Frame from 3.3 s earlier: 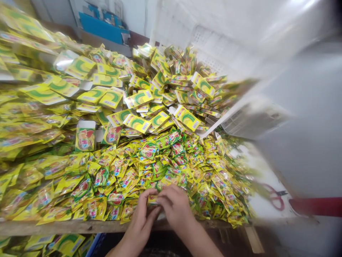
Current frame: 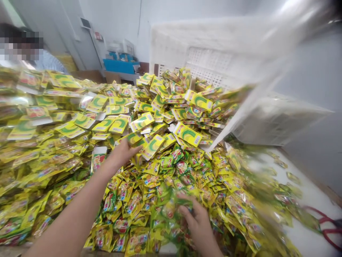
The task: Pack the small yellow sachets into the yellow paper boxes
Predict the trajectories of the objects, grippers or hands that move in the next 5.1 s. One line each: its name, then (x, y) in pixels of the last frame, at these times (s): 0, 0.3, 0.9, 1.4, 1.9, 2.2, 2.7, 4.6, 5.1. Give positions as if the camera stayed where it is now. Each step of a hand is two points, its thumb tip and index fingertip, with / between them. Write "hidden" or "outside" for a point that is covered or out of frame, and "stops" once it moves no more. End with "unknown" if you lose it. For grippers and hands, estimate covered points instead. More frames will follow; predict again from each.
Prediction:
yellow paper box: (132, 141) (150, 215) (165, 225) (160, 226) (159, 233) (158, 241) (157, 238) hidden hidden
bunch of yellow-green sachets: (179, 203) (178, 203) (172, 215) (165, 213) hidden hidden hidden hidden hidden
bunch of yellow-green sachets: hidden hidden hidden hidden hidden hidden hidden (224, 223) (201, 215)
left hand: (140, 145)/(131, 145) (144, 215)/(144, 202) (166, 239)/(167, 224) (162, 238)/(164, 227) (156, 238)/(161, 228) (155, 241)/(161, 233) (156, 230)/(160, 222) unknown
right hand: (180, 205)/(179, 202) (179, 202)/(179, 197) (171, 239)/(166, 234) (165, 230)/(162, 225) (159, 244)/(158, 238) (164, 239)/(162, 237) (159, 231)/(160, 228) (225, 216)/(226, 216) (214, 214)/(217, 213)

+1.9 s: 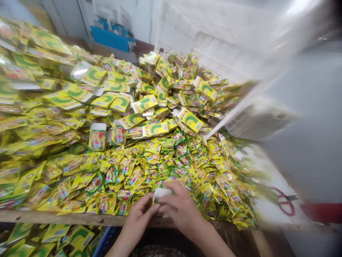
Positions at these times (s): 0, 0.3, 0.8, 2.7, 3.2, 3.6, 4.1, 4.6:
bunch of yellow-green sachets: hidden hidden hidden (214, 193) (199, 185) (181, 190) (179, 183) (174, 184)
right hand: (163, 205)/(162, 202) (166, 203)/(164, 202) (163, 196)/(163, 194) (215, 188)/(216, 188) (209, 184)/(211, 183) (191, 194)/(184, 199) (184, 182)/(185, 182) (183, 197)/(177, 193)

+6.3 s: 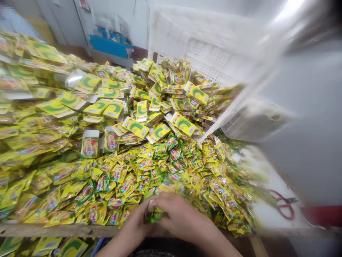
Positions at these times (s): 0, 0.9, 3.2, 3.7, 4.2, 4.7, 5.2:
yellow paper box: (135, 128) (135, 128) (135, 128) (135, 128) (135, 128) (133, 127) (134, 173)
bunch of yellow-green sachets: hidden hidden (192, 176) (198, 181) (183, 181) (178, 185) (176, 178)
left hand: (158, 221)/(162, 198) (146, 211)/(151, 203) unknown
right hand: (162, 218)/(153, 210) (158, 210)/(160, 209) (191, 176)/(193, 171) (204, 182)/(205, 179) (185, 184)/(187, 180) (178, 185)/(179, 184) (177, 179)/(176, 175)

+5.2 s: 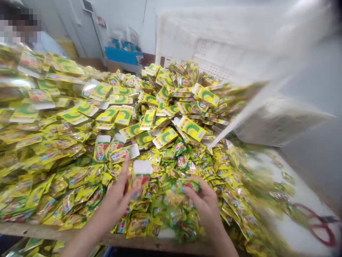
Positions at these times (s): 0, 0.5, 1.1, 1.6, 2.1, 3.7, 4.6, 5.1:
yellow paper box: (141, 180) (162, 216) (161, 226) (157, 223) (159, 219) hidden hidden hidden
bunch of yellow-green sachets: (184, 188) (167, 200) hidden hidden hidden hidden hidden hidden
bunch of yellow-green sachets: hidden hidden hidden hidden hidden (188, 203) (191, 201) (200, 190)
left hand: (137, 182)/(131, 161) (163, 225)/(164, 209) (155, 223)/(161, 214) (155, 218)/(158, 211) (157, 215)/(159, 204) (164, 217)/(166, 214) (176, 209)/(181, 203) (119, 165)/(115, 157)
right hand: (185, 190)/(185, 184) (170, 220)/(163, 217) (169, 220)/(169, 214) (166, 216)/(160, 209) (160, 214)/(162, 211) (183, 207)/(190, 196) (196, 201)/(195, 194) (199, 184)/(205, 187)

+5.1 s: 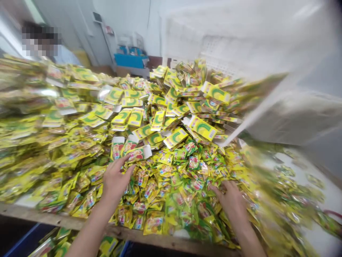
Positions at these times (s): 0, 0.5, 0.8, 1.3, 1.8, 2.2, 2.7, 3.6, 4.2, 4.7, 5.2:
yellow paper box: (136, 154) (147, 173) (183, 207) (177, 208) (177, 208) (179, 213) (180, 215) (178, 218) (181, 219) hidden hidden
bunch of yellow-green sachets: (214, 189) (214, 192) (200, 194) (181, 200) hidden hidden hidden hidden hidden hidden hidden
left hand: (135, 164)/(131, 155) (159, 182)/(151, 170) (188, 213)/(181, 196) (184, 216)/(178, 209) (180, 216)/(180, 205) (182, 219)/(184, 205) (181, 219)/(183, 206) (175, 213)/(175, 204) (181, 221)/(186, 213) unknown
right hand: (212, 183)/(219, 187) (216, 189)/(218, 183) (199, 196)/(200, 188) (185, 207)/(176, 197) (178, 213)/(180, 211) (182, 217)/(182, 220) (176, 227)/(178, 219) (181, 211)/(179, 206) (190, 218)/(185, 213) (195, 183)/(194, 175) (222, 181)/(226, 181)

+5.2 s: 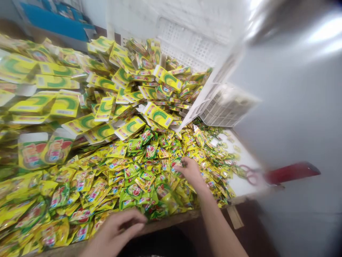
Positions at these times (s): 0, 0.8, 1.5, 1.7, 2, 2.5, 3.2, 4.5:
yellow paper box: (58, 148) (58, 148) (95, 179) (108, 189) (136, 204) (135, 211) (135, 212) (127, 223)
bunch of yellow-green sachets: (177, 166) (167, 172) (173, 176) (179, 171) (143, 190) (137, 198) hidden hidden
left hand: (151, 223)/(154, 223) (158, 217)/(167, 215) unknown
right hand: (177, 165)/(180, 164) (173, 174)/(170, 171) (175, 180)/(172, 170) (176, 173)/(177, 171) (143, 191)/(139, 187) (139, 203)/(133, 197) (140, 203)/(140, 201) (137, 230)/(126, 222)

